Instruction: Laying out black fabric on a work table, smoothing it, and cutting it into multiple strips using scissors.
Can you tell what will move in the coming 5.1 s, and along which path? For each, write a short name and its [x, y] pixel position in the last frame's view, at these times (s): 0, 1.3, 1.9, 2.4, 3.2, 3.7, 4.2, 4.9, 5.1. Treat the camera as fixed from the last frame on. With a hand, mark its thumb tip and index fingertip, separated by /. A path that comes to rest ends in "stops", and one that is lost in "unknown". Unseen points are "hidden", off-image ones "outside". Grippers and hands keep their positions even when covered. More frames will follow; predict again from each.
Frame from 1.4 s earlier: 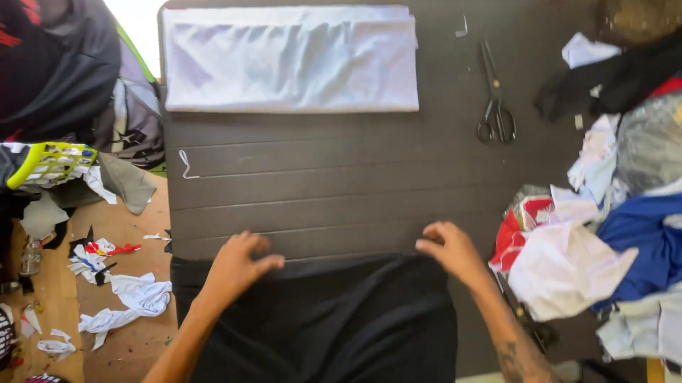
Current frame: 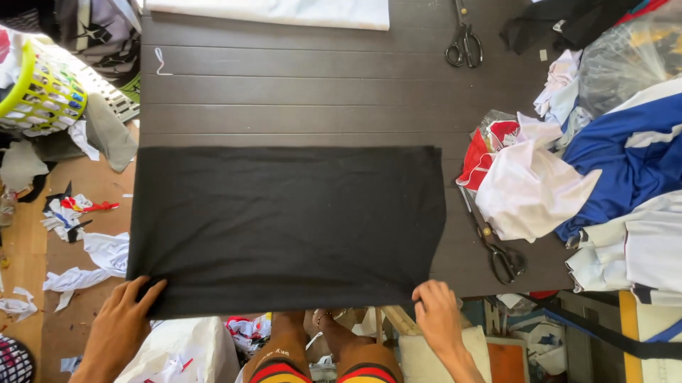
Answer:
large black fabric sheet: [288, 229] [282, 245] [283, 234] [290, 234] [284, 188] stops
black-handled tailor scissors with brass pivot: [487, 233] [487, 233] [487, 233] [487, 233] [487, 233] [487, 233] [487, 238] [460, 290] [441, 325]
left hand: [142, 318]/[163, 281] [211, 177]/[219, 172] [225, 169]/[219, 157] [188, 178]/[159, 168] [219, 171]/[214, 150] [276, 273]/[271, 243] [382, 283]/[386, 263] [395, 283]/[397, 262] [396, 282]/[396, 262]
right hand: [424, 305]/[417, 304] [430, 196]/[427, 191] [417, 165]/[421, 148] [404, 165]/[413, 160] [380, 175]/[396, 148] [402, 223]/[408, 199] [503, 272]/[517, 255] [475, 325]/[468, 317] [438, 373]/[429, 355]

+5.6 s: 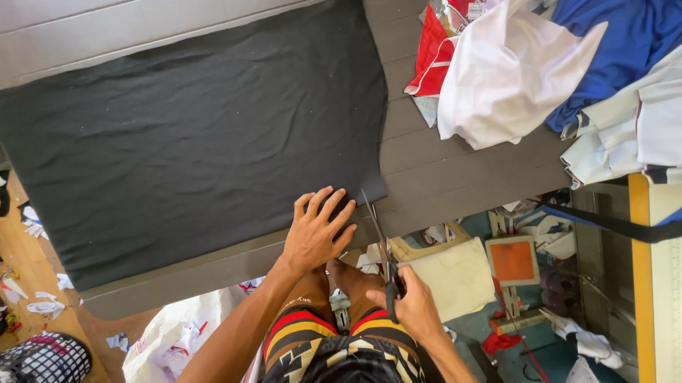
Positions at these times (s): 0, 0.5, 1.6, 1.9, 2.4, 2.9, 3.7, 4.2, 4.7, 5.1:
black-handled tailor scissors with brass pivot: [384, 250] [381, 230] [367, 159] [356, 120] [341, 68] [328, 24] [393, 271] [360, 256] [359, 248] [358, 244]
left hand: [354, 223]/[353, 203] [353, 221]/[353, 203] [349, 216]/[356, 198] [345, 220]/[354, 199] [346, 219]/[355, 200] [358, 196]/[357, 184] [363, 112]/[368, 94] [325, 229]/[327, 213] stops
right hand: [367, 294]/[396, 292] [376, 281]/[398, 278] [360, 219]/[381, 217] [356, 193]/[380, 186] [347, 153]/[374, 141] [335, 112]/[363, 107] [376, 311]/[400, 320] [349, 298]/[371, 299] stops

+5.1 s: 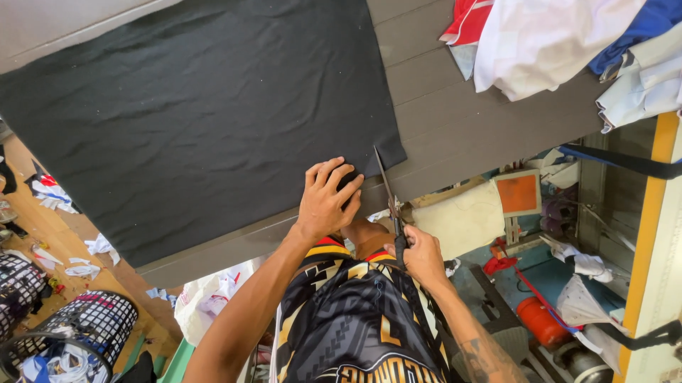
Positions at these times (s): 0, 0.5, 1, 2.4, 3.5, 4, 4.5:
black-handled tailor scissors with brass pivot: [393, 204] [388, 184] [380, 164] [366, 79] [390, 237] [371, 212] [369, 211]
left hand: [359, 190]/[363, 180] [356, 190]/[362, 178] [355, 194]/[363, 176] [354, 190]/[362, 175] [343, 195]/[342, 187] [340, 192]/[341, 190] [337, 205]/[341, 189]
right hand: [384, 248]/[406, 251] [377, 233]/[398, 234] [363, 211]/[384, 211] [357, 136]/[379, 134] [378, 282]/[401, 285] [357, 258]/[384, 259] [353, 253]/[381, 251]

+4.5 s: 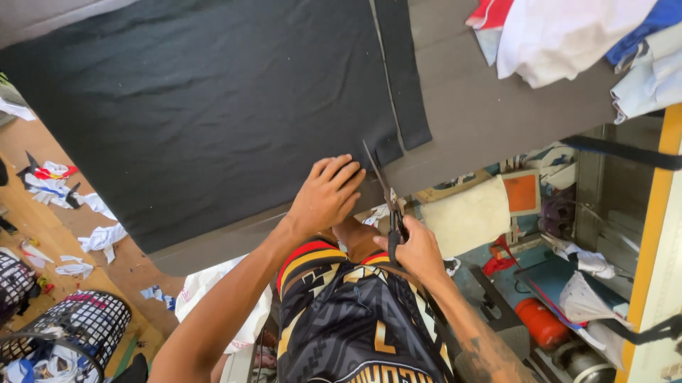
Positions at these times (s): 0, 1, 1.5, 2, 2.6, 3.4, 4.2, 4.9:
black-handled tailor scissors with brass pivot: [389, 198] [376, 137] [371, 110] [361, 72] [353, 10] [372, 232] [370, 204] [350, 162]
left hand: [361, 189]/[366, 172] [354, 198]/[361, 170] [353, 196]/[361, 169] [351, 194]/[359, 170] [351, 197]/[359, 169] [334, 195]/[338, 182] [330, 198]/[337, 183] [325, 200]/[338, 176]
right hand: [373, 239]/[400, 239] [367, 189]/[385, 188] [362, 166]/[380, 165] [349, 130]/[373, 129] [343, 79]/[369, 78] [358, 273]/[382, 277] [349, 247]/[382, 249] [326, 209]/[356, 211]

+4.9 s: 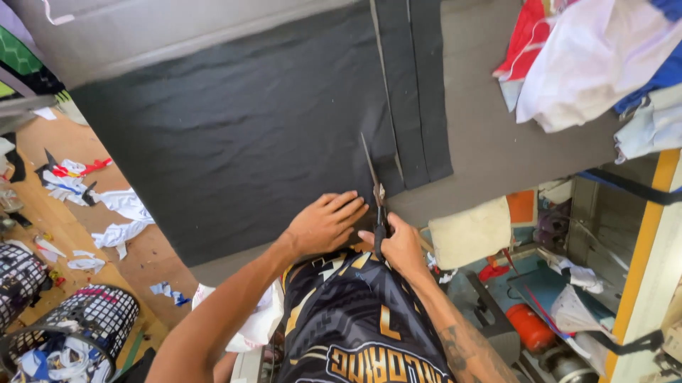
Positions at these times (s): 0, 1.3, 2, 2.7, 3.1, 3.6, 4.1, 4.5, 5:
black-handled tailor scissors with brass pivot: [378, 193] [371, 124] [365, 79] [384, 268] [374, 250] [370, 240] [372, 237] [366, 221] [359, 201]
left hand: [354, 226]/[367, 206] [348, 223]/[356, 211] [347, 225]/[354, 214] [334, 213]/[350, 210] [347, 215]/[344, 208] [346, 214]/[343, 206] [346, 213]/[342, 206] [348, 214]/[341, 204] [337, 220]/[338, 209]
right hand: [355, 236]/[381, 237] [360, 176]/[380, 176] [353, 139]/[376, 137] [367, 304]/[390, 314] [358, 291]/[381, 292] [354, 281]/[378, 284] [357, 277]/[382, 283] [349, 260]/[375, 267] [339, 243]/[366, 248]

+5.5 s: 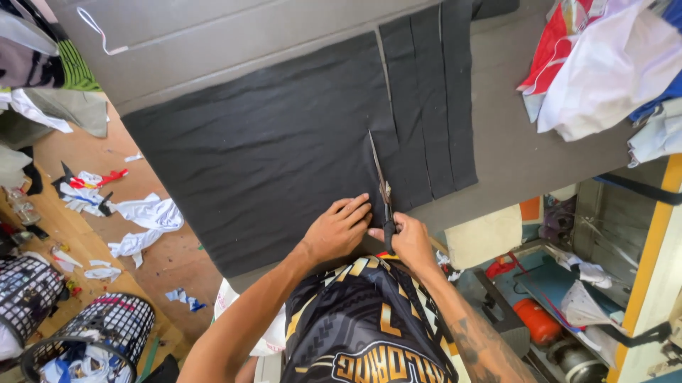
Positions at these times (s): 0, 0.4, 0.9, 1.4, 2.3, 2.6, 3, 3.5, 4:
large black fabric sheet: [269, 149] [269, 149] [269, 149] [269, 149] [237, 56] [327, 3] outside stops
black-handled tailor scissors with brass pivot: [385, 190] [382, 169] [375, 146] [370, 117] [486, 148] [492, 242] [465, 295] [478, 318] [507, 354]
bunch of black fabric strips: [432, 106] [432, 106] [432, 106] [432, 106] [432, 106] [432, 106] [402, 120] [397, 87] [488, 210]
left hand: [367, 230]/[367, 222] [362, 227]/[369, 218] [350, 218]/[353, 199] [347, 234]/[352, 201] outside outside [379, 181]/[463, 172] [425, 146]/[448, 137] [539, 242]/[549, 227]
right hand: [370, 236]/[388, 238] [370, 216]/[387, 217] [364, 195]/[381, 195] [356, 167]/[379, 167] [443, 174]/[459, 183] [454, 256]/[460, 264] [441, 305]/[443, 313] [458, 330]/[451, 336] [512, 348]/[495, 345]

